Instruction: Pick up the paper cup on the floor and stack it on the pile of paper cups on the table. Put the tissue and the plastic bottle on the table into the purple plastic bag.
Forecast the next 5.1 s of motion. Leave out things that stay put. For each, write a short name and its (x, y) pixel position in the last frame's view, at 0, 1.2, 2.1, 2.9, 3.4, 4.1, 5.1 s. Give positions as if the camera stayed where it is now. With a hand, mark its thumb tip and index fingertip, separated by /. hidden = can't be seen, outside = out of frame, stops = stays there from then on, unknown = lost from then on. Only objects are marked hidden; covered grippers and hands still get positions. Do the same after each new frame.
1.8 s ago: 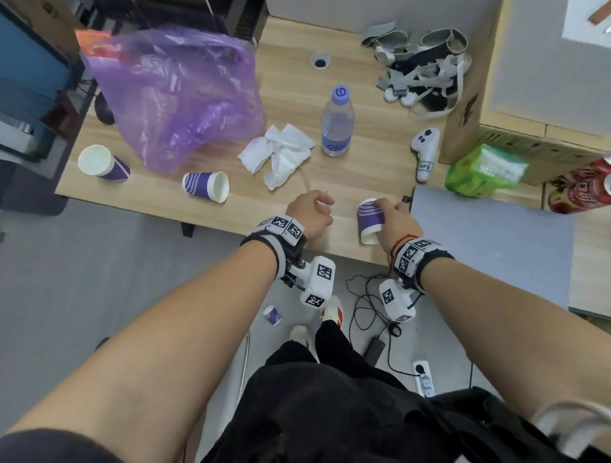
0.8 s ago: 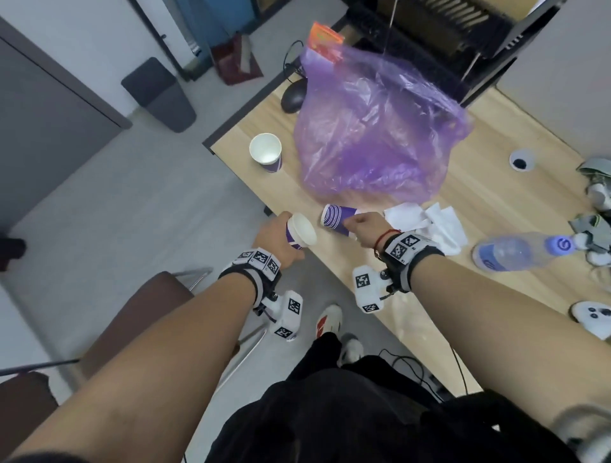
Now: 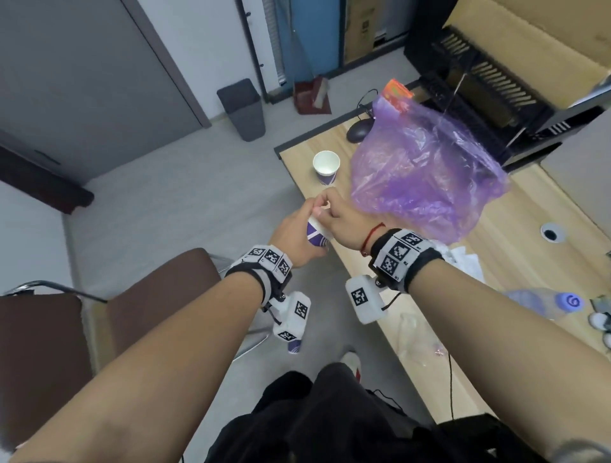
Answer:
purple paper cup: (316, 234) (240, 190) (251, 350) (275, 339) (241, 336) (370, 252) (557, 280)
purple paper cup: (320, 220) (248, 189) hidden hidden hidden hidden hidden
purple paper cup: (327, 167) (259, 169) hidden hidden hidden hidden hidden
purple paper cup: (295, 346) (295, 346) hidden (295, 338) (265, 309) (382, 236) hidden
left hand: (325, 249)/(322, 207) (250, 204)/(232, 164) (256, 362)/(249, 341) (279, 348)/(273, 333) (243, 350)/(236, 306) (375, 287)/(377, 231) (477, 242)/(476, 231)
right hand: (314, 210)/(317, 209) (264, 157)/(262, 152) (271, 325)/(274, 328) (290, 333)/(295, 335) (266, 307)/(264, 305) (379, 252)/(379, 247) (577, 295)/(580, 292)

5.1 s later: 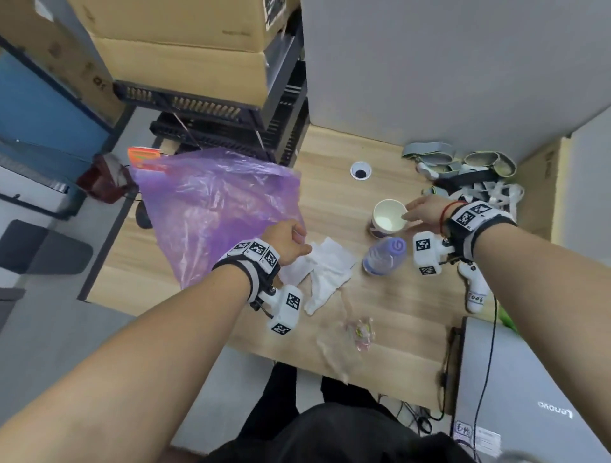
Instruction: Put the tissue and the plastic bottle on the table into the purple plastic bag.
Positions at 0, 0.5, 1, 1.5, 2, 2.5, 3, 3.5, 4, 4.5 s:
purple plastic bag: (218, 205) (230, 204) (224, 223) (233, 260) (242, 272) (228, 281) (238, 294) (248, 285) (240, 283) (239, 284)
crumpled white tissue: (322, 270) (322, 270) (322, 270) (322, 270) (322, 270) (317, 273) (235, 263) (236, 307) hidden hidden
clear plastic wrapper: (347, 342) (347, 342) (347, 342) (347, 342) (347, 342) (347, 342) (347, 342) (347, 342) (337, 349) (308, 313)
left hand: (310, 248)/(303, 237) (226, 264)/(210, 227) (216, 237)/(212, 232) (200, 211)/(202, 211) (178, 274)/(172, 278) (172, 310)/(154, 283) (193, 271)/(216, 238) (218, 295)/(221, 248) (279, 329)/(287, 278) (270, 322)/(277, 270)
right hand: (404, 221)/(407, 211) (293, 182)/(301, 167) (233, 207)/(239, 210) (237, 230)/(239, 221) (301, 283)/(297, 267) (321, 304)/(309, 277) (245, 275)/(240, 268) (293, 286)/(277, 285) (336, 386)/(349, 330) (326, 311)/(322, 311)

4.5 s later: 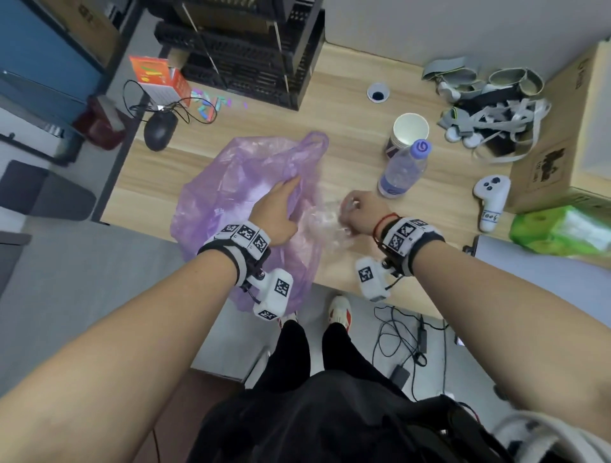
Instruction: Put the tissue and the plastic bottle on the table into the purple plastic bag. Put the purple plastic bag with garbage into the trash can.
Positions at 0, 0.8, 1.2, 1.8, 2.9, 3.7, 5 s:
purple paper cup: (407, 134) (407, 134) (407, 134) (407, 134) (338, 122) hidden hidden
purple plastic bag: (253, 205) (283, 199) (282, 196) (227, 176) (283, 172) (112, 192) outside
plastic bottle with blue cap: (404, 170) (404, 168) (378, 150) hidden hidden hidden hidden
left hand: (290, 225)/(297, 175) (290, 162)/(293, 100) (270, 163)/(270, 109) (170, 170)/(171, 113) (272, 109)/(279, 79) outside outside
right hand: (345, 218)/(341, 216) (391, 142)/(403, 111) (376, 118)/(379, 118) (224, 200)/(221, 197) (331, 110)/(341, 104) (111, 111)/(125, 122) outside

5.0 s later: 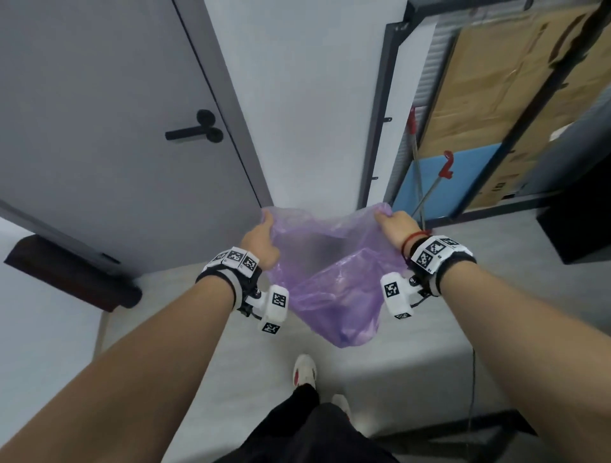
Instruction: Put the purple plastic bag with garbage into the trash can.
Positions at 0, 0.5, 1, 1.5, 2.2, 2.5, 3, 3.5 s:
purple plastic bag: (331, 275) (337, 196) (340, 199) (337, 235) (336, 252) (336, 255) (332, 243) (332, 246)
left hand: (267, 252)/(268, 207) (305, 195)/(308, 171) (316, 203)/(317, 183) (313, 235)/(311, 218) (315, 267)/(309, 262) (314, 277)/(307, 265) (314, 231)/(311, 224) (309, 237)/(311, 252)
right hand: (378, 207)/(382, 228) (362, 175)/(362, 193) (354, 179)/(355, 192) (357, 216)/(359, 224) (346, 258)/(355, 258) (355, 250)/(361, 252) (343, 222)/(347, 219) (345, 239)/(353, 250)

